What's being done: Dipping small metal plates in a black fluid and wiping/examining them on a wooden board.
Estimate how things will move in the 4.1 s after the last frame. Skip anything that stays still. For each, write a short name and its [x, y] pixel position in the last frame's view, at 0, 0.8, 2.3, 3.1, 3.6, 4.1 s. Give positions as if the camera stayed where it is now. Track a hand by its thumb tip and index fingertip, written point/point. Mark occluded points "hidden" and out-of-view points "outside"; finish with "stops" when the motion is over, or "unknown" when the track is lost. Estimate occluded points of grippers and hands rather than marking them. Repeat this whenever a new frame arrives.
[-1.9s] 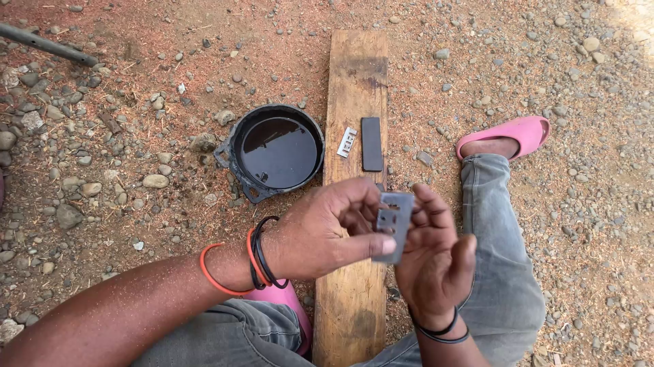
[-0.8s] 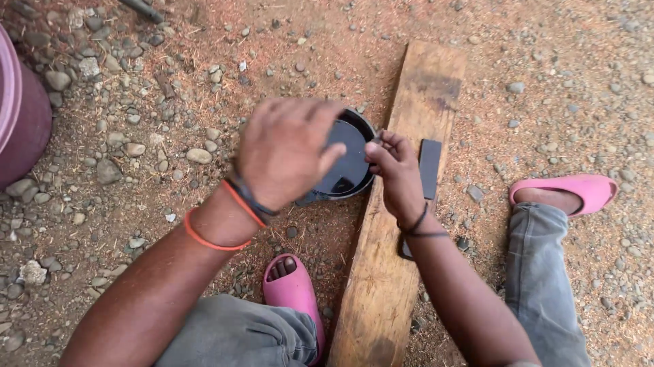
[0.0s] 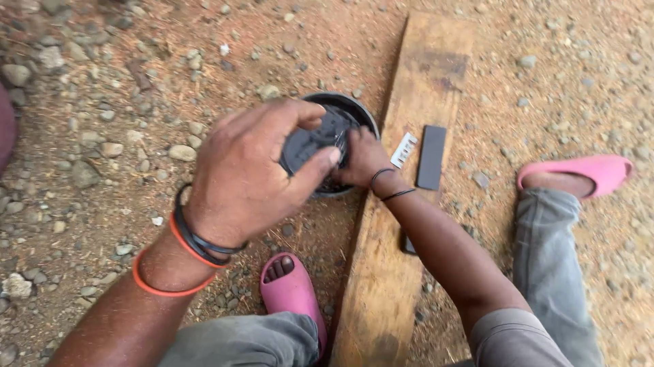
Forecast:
small slotted metal plate: hidden [409, 242] [407, 256] [415, 228] [405, 250] [406, 242]
left hand: [331, 156]/[316, 116] [381, 182]/[375, 144] [371, 181]/[363, 146] [377, 187]/[368, 150] [379, 193]/[372, 150] [374, 195]/[366, 153]
right hand: [338, 179]/[350, 145] [402, 259]/[432, 233] [398, 266]/[420, 238] [401, 248]/[424, 232] [397, 259]/[423, 232] [393, 263]/[418, 239]

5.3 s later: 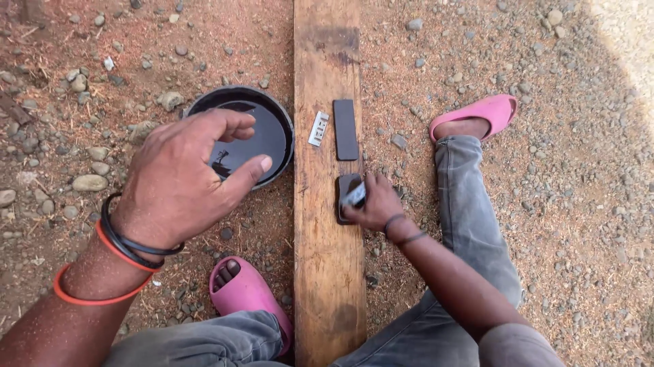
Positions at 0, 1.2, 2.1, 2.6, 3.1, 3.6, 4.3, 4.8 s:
small slotted metal plate: [355, 195] [339, 218] [344, 215] [355, 199] [354, 201] [344, 217] [341, 216] [345, 199]
left hand: [261, 165]/[243, 126] [255, 165]/[238, 125] [255, 170]/[236, 130] [253, 171]/[235, 132] [254, 174]/[234, 132] [252, 170]/[235, 130] [252, 173]/[234, 132] [259, 182]/[240, 139]
right hand: [348, 206]/[371, 185] [333, 240]/[347, 211] [339, 227]/[355, 196] [346, 223]/[364, 195] [346, 209]/[368, 189] [338, 238]/[351, 207] [336, 237]/[350, 206] [338, 211]/[359, 189]

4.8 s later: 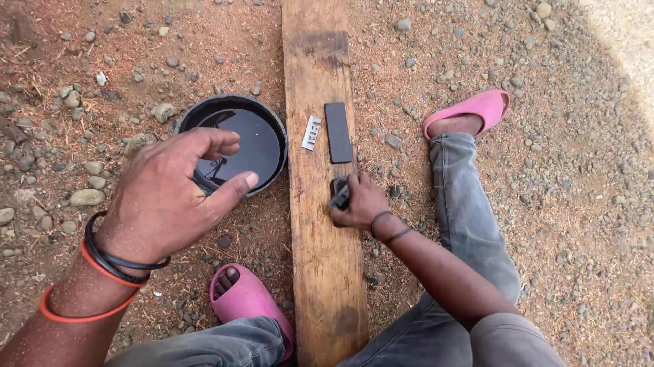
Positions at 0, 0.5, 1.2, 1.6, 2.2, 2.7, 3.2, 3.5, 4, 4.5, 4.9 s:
small slotted metal plate: [339, 197] [338, 228] [338, 227] [336, 210] [338, 230] [348, 189] [345, 211] [350, 195] [339, 220] [342, 198] [335, 220]
right hand: [333, 209]/[353, 186] [333, 242]/[348, 211] [332, 242]/[347, 211] [332, 227]/[348, 203] [335, 238]/[348, 209] [341, 206]/[359, 185] [343, 217]/[359, 193] [343, 205]/[367, 183] [335, 236]/[349, 208] [331, 208]/[354, 186] [328, 224]/[344, 195]

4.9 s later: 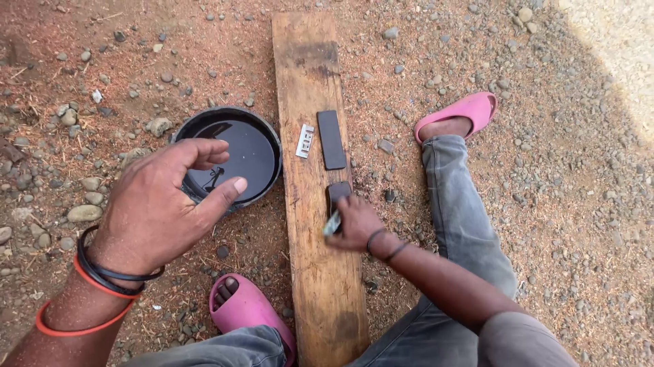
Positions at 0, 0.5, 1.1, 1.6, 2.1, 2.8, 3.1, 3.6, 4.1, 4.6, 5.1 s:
small slotted metal plate: [333, 222] [339, 214] [373, 161] [355, 210] [345, 206] [334, 197] [336, 206] [329, 178] [337, 214] [334, 196] [327, 188]
left hand: [238, 188]/[218, 148] [238, 185]/[221, 147] [247, 191]/[230, 153] [250, 195]/[232, 156] [295, 248]/[284, 188] [326, 237]/[314, 184] [326, 235]/[314, 182] [327, 237]/[313, 185] [326, 237]/[312, 181] [323, 237]/[310, 183] [319, 239]/[305, 184]
right hand: [326, 227]/[341, 198] [333, 234]/[350, 207] [364, 165]/[389, 156] [345, 194]/[366, 218] [345, 191]/[359, 218] [340, 215]/[335, 187] [342, 219]/[340, 191] [336, 203]/[336, 174] [343, 230]/[341, 202] [341, 217]/[334, 189] [334, 210]/[327, 182]

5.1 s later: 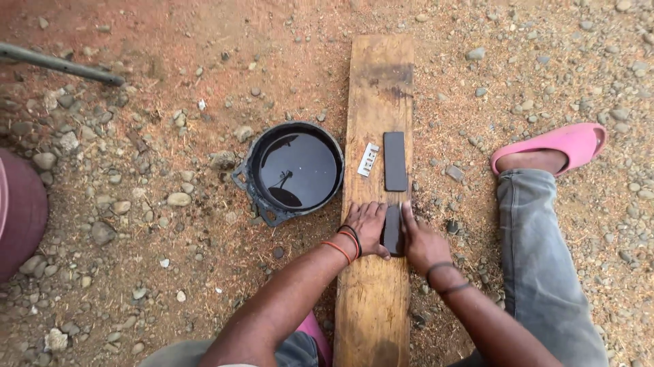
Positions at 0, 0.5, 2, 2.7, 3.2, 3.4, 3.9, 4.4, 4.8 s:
small slotted metal plate: [403, 212] [399, 238] [405, 233] [403, 240] [398, 205] [397, 236] [400, 208] [405, 236] [403, 232]
right hand: [407, 235]/[404, 206] [406, 251]/[403, 224] [410, 252]/[411, 226] [411, 263]/[406, 231] [399, 223]/[404, 197] [401, 253]/[402, 225] [402, 227]/[406, 199] [409, 249]/[410, 221] [407, 247]/[410, 219]

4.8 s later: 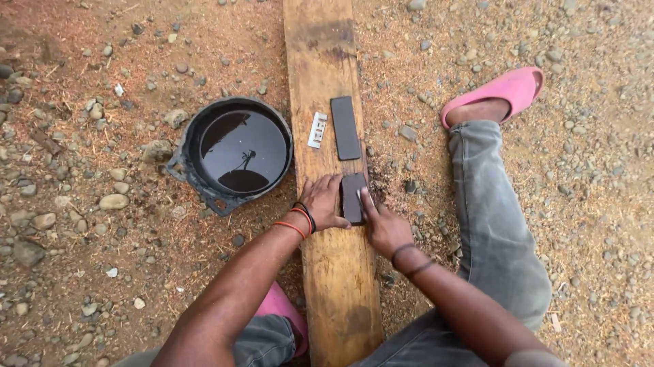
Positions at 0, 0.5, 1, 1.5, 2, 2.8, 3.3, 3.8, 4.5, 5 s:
small slotted metal plate: [360, 198] [356, 165] [363, 202] [361, 185] [362, 184] [370, 171] [404, 175] [385, 219] [350, 215] [353, 190]
left hand: [348, 228]/[338, 172] [350, 227]/[338, 171] [351, 228]/[339, 172] [354, 229]/[341, 174] [352, 228]/[341, 172] [360, 226]/[339, 164] [401, 191]/[394, 174] [374, 229]/[375, 220] [235, 204]/[240, 181] [239, 191]/[241, 171]
right hand: [365, 212]/[365, 184] [357, 189]/[362, 162] [368, 219]/[368, 191] [366, 204]/[365, 179] [366, 207]/[368, 179] [378, 178]/[382, 158] [399, 192]/[400, 187] [399, 225]/[377, 216] [343, 234]/[353, 209] [345, 206]/[358, 184]

